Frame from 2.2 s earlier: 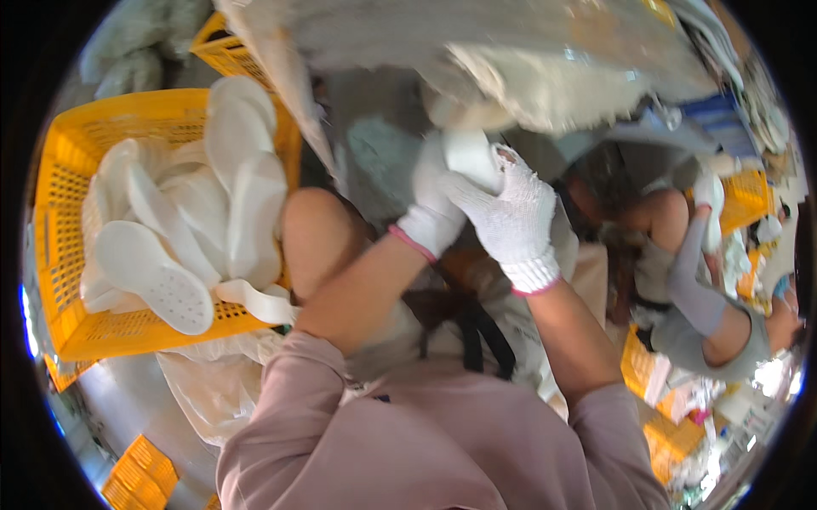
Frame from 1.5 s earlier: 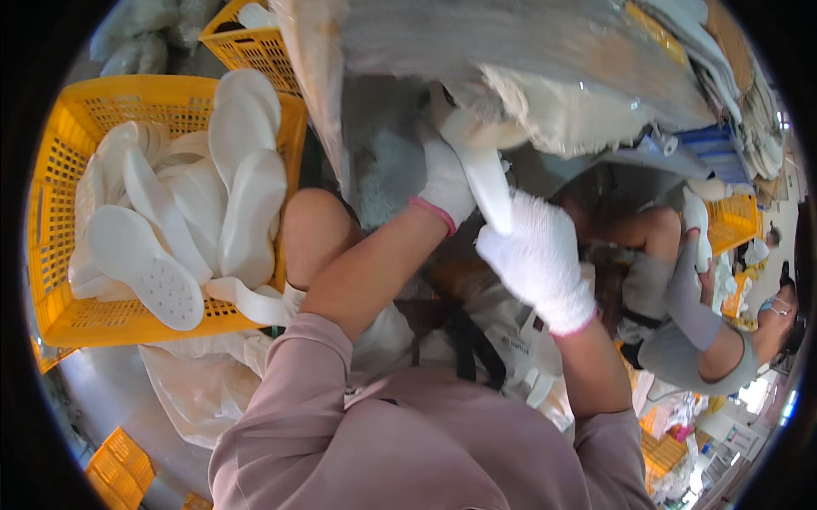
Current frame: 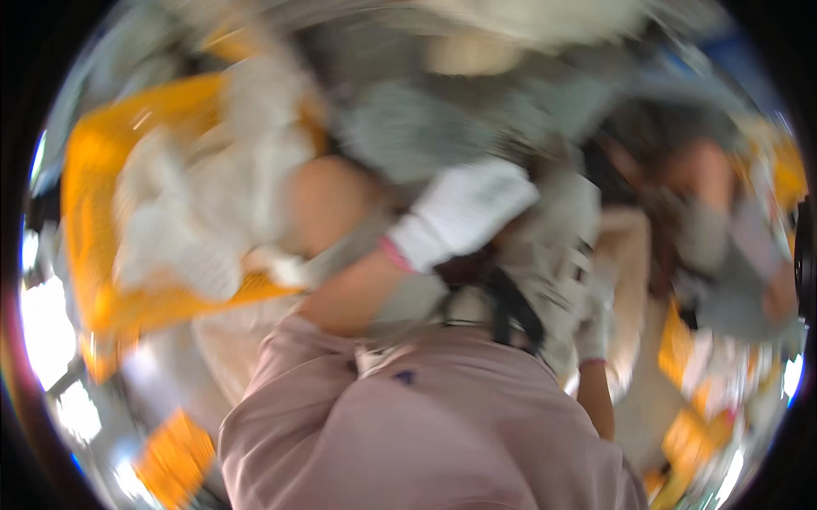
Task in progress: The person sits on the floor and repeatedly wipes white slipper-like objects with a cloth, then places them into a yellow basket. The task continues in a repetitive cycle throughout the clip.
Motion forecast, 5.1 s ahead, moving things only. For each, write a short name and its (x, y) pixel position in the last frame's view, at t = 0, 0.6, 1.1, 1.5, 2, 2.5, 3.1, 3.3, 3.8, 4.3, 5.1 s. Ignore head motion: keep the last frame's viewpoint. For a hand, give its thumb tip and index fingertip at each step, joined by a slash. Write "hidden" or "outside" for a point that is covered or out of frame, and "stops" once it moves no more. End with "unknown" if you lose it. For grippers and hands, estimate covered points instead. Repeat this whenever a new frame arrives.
white slipper sole: (266, 191) (192, 224) (590, 214) (625, 131) (549, 161) (546, 88) (542, 145) (493, 118) (491, 106) (498, 170) (484, 120)
left hand: (523, 209)/(526, 187) (176, 215)/(167, 202) (519, 193)/(512, 181) (551, 87)/(562, 82) (525, 142)/(518, 124) (486, 75)/(459, 82) (509, 89)/(547, 103) (444, 69)/(485, 62) (491, 89)/(518, 94) (440, 88)/(514, 99) (449, 81)/(479, 91)
right hand: (596, 309)/(594, 300) (593, 253)/(602, 220) (621, 285)/(633, 252) (625, 181)/(636, 157) (563, 88)/(568, 84) (584, 82)/(592, 85) (544, 208)/(529, 176) (500, 160)/(497, 125) (483, 127)/(500, 116) (482, 226)/(500, 186) (471, 142)/(498, 121)

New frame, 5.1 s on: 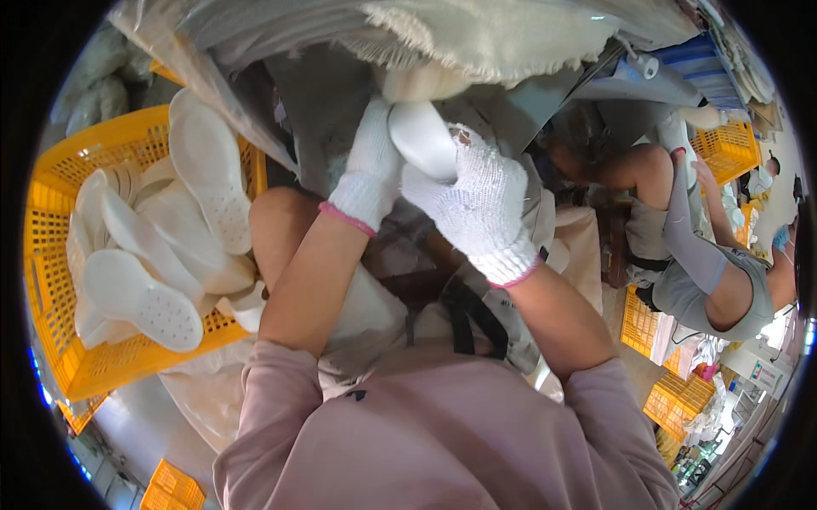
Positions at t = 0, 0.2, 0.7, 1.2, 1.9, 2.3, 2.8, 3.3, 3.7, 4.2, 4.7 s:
white slipper sole: (424, 140) (433, 124) (451, 204) (436, 148) (455, 208) (488, 220) hidden hidden hidden hidden hidden
white slipper sole: (212, 176) (212, 176) (212, 176) (212, 176) (212, 176) (212, 176) (207, 167) (397, 333) (547, 206) (439, 140) (535, 109)
left hand: (386, 101)/(416, 108) (397, 107)/(405, 100) (376, 92)/(420, 91) (388, 73)/(377, 76) (379, 110)/(421, 103) (408, 146)/(421, 144) (214, 164)/(186, 162) (426, 273)/(420, 224) (508, 152)/(509, 143) (416, 145)/(403, 128) (492, 78)/(493, 81)
right hand: (411, 163)/(437, 139) (406, 140)/(424, 125) (416, 167)/(409, 138) (426, 137)/(430, 129) (496, 266)/(493, 238) (526, 305)/(525, 273) (568, 243)/(575, 240) (500, 269)/(477, 244) (566, 286)/(588, 249) (513, 85)/(503, 98) (558, 150)/(586, 114)

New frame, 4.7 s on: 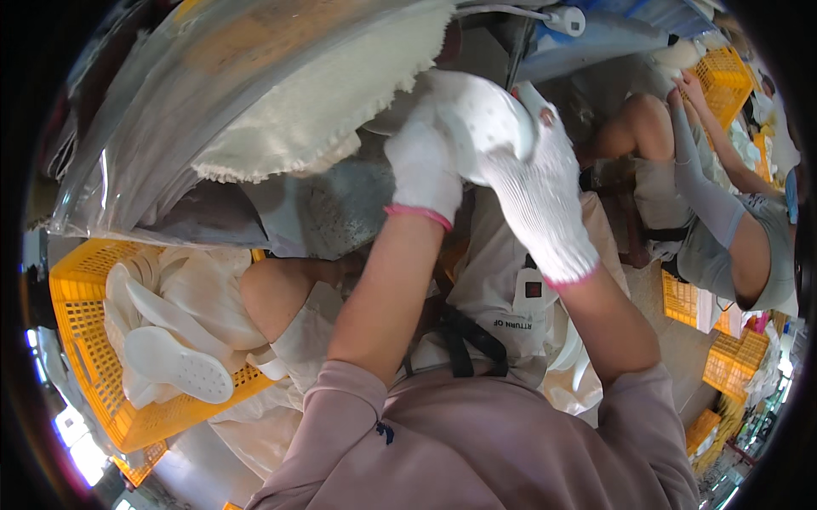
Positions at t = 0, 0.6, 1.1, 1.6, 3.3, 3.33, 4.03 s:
white slipper sole: (470, 117) (401, 203) (410, 215) (381, 168) (418, 251) (416, 254) (366, 178)
left hand: (421, 98)/(430, 98) (399, 190)/(388, 180) (356, 152)/(406, 140) (349, 143)/(388, 140) (335, 158)/(370, 140) (341, 154)/(372, 140) (322, 148)/(358, 128)
right hand: (497, 156)/(524, 103) (429, 101)/(446, 93) (442, 252)/(411, 224) (373, 199)/(375, 180) (366, 237)/(355, 202) (368, 236)/(357, 202) (368, 242)/(367, 220)

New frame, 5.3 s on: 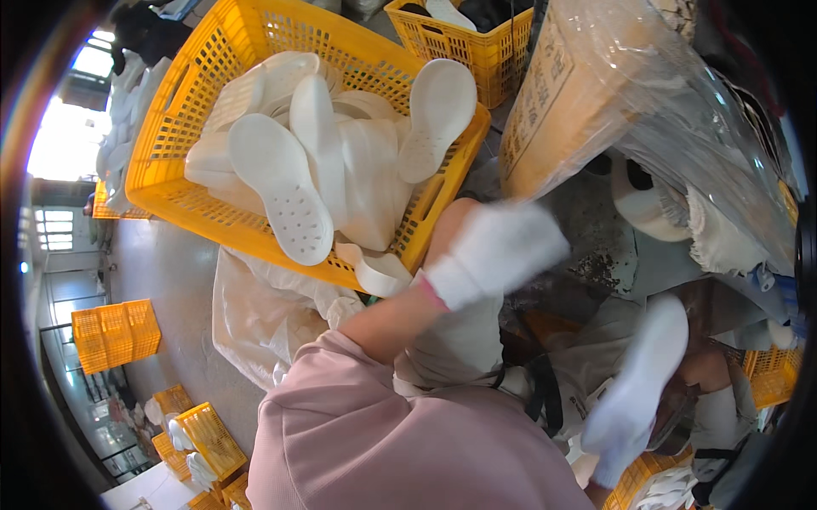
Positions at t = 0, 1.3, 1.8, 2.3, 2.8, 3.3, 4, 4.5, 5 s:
white slipper sole: (435, 119) (660, 264) (594, 280) (613, 199) (603, 296) (599, 250) (607, 222) (582, 307) (598, 252)
left hand: (545, 237)/(542, 239) (651, 227)/(653, 226) (640, 280)/(637, 259) (611, 186)/(603, 184) (642, 282)/(636, 271) (606, 191)/(626, 196) (616, 240)/(623, 229) (618, 218)/(635, 218) (599, 196)/(618, 199)
right hand: (611, 402)/(621, 383) (691, 317)/(692, 303) (675, 262)/(678, 253) (689, 253)/(695, 250) (666, 274)/(689, 254) (606, 290)/(617, 270) (611, 243)/(622, 238) (589, 304)/(599, 294) (594, 272)/(620, 251)

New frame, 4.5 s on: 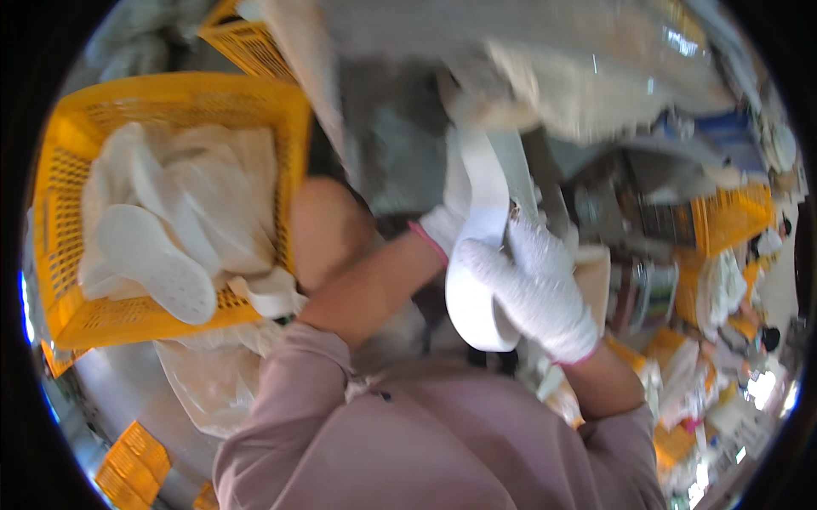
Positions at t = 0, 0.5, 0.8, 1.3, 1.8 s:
white slipper sole: (485, 229) (482, 169) (470, 142) (492, 231) (481, 156)
left hand: (476, 125)/(497, 117) (449, 113)/(473, 107) (435, 116)/(461, 109) (433, 108)/(478, 110) (440, 102)/(476, 91)
right hand: (466, 233)/(478, 215) (457, 196)/(479, 159) (454, 158)/(478, 137) (460, 213)/(452, 173) (484, 207)/(493, 195)

